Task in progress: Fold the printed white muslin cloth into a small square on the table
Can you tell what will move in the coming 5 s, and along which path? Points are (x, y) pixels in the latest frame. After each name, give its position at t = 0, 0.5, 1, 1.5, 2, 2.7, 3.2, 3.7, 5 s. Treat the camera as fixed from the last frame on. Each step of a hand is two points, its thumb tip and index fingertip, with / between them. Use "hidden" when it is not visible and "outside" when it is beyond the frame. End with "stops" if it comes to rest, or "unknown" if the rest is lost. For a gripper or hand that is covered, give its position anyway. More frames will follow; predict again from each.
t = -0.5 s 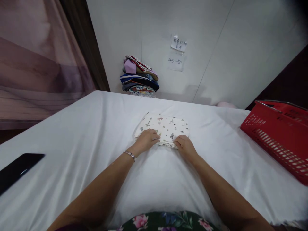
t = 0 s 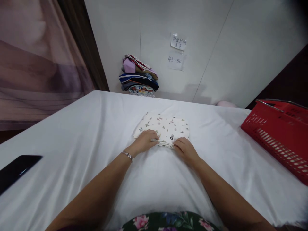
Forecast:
printed white muslin cloth: (163, 129) (163, 129) (163, 130) (164, 133) (164, 132) (164, 132) (166, 135) (165, 136) (159, 137)
left hand: (159, 142)/(160, 142) (157, 141)/(157, 143) (142, 137)/(140, 140) (142, 137)/(139, 140) (152, 141)/(152, 135) (143, 131)/(139, 127) (149, 141)/(140, 135) (147, 145)/(141, 135) (134, 139)/(130, 131)
right hand: (175, 146)/(172, 145) (175, 147)/(170, 145) (175, 148)/(170, 146) (158, 151)/(155, 140) (160, 156)/(157, 144) (186, 140)/(189, 132) (188, 138)/(186, 128) (176, 133)/(177, 126) (177, 159)/(170, 150)

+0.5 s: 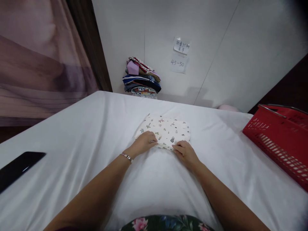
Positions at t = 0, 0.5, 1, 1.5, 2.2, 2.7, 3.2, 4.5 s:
printed white muslin cloth: (164, 131) (164, 132) (165, 135) (165, 134) (165, 133) (167, 137) (166, 138) (160, 138)
left hand: (158, 143)/(158, 144) (143, 138)/(141, 141) (143, 138)/(141, 141) (153, 142)/(153, 136) (144, 131)/(141, 127) (150, 142)/(141, 136) (148, 146)/(142, 136) (136, 140)/(131, 132)
right hand: (175, 149)/(171, 147) (176, 150)/(171, 148) (159, 153)/(156, 141) (161, 157)/(158, 145) (187, 142)/(190, 134) (189, 141)/(187, 131) (177, 135)/(178, 128) (177, 161)/(170, 152)

